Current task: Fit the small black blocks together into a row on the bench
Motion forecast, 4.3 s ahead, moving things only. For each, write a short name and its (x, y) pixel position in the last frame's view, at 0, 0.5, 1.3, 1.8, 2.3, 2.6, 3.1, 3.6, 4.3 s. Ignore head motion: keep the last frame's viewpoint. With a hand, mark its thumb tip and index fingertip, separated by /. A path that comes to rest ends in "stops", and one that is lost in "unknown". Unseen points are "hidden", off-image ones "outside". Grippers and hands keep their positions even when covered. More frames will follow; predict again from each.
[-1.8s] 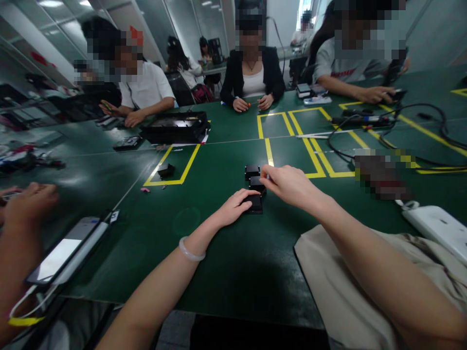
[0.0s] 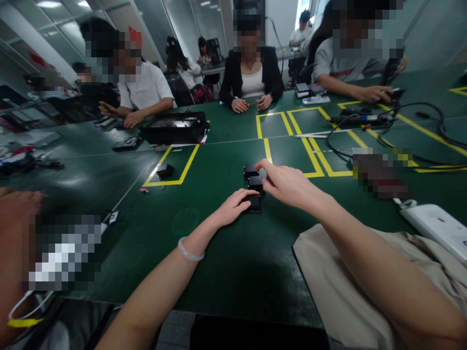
right hand: (264, 179)/(258, 170) (259, 180)/(259, 177) (261, 179)/(256, 174) (259, 179)/(258, 176) (262, 178)/(262, 178) (259, 180)/(261, 179) stops

